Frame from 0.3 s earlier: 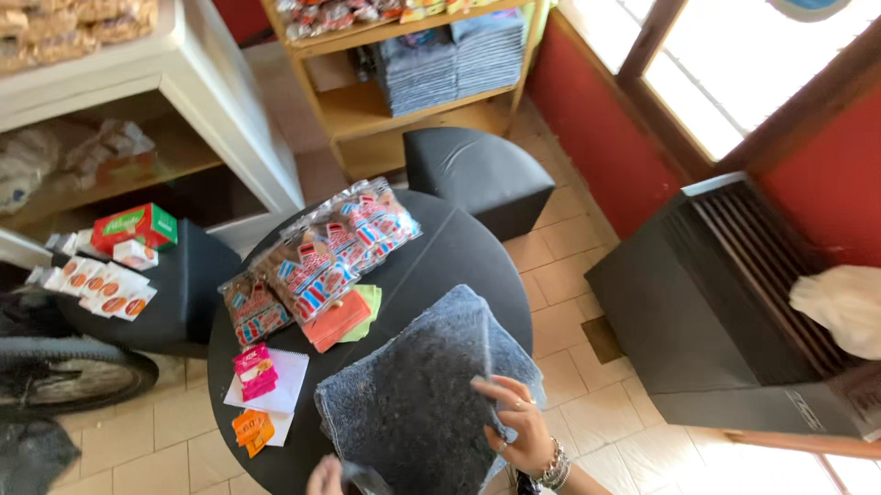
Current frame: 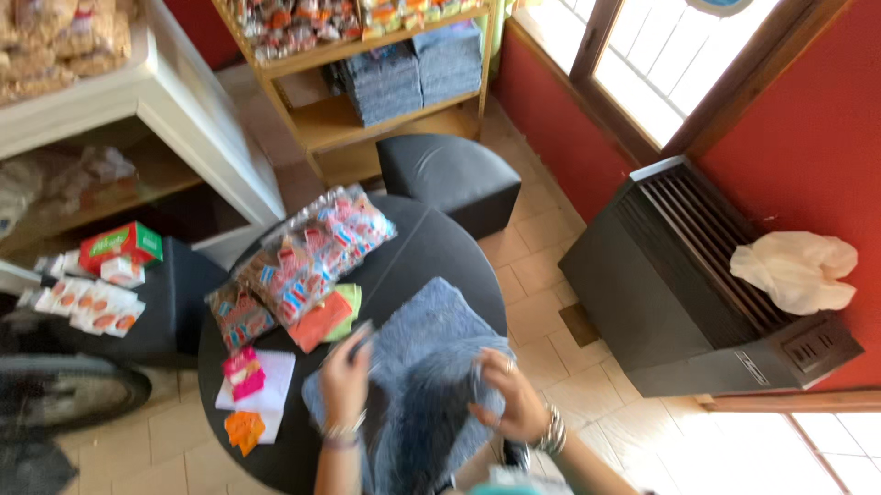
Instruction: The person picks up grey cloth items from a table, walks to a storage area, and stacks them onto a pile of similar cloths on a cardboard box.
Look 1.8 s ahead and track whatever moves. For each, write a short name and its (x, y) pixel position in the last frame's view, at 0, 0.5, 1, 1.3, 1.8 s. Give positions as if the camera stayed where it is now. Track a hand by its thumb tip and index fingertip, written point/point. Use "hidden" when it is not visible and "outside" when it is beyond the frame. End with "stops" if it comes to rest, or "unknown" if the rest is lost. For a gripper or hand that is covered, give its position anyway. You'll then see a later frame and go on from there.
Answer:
grey-blue cloth: (427, 406) (513, 417) (522, 401) (499, 395) (489, 419)
left hand: (368, 357)/(368, 340) (513, 394)/(509, 371) (507, 404)/(522, 379) (495, 417)/(501, 395) outside/(450, 489)
right hand: (475, 410)/(483, 389) (534, 397)/(539, 380) (535, 384)/(530, 387) (517, 393)/(515, 387) (542, 367)/(540, 368)

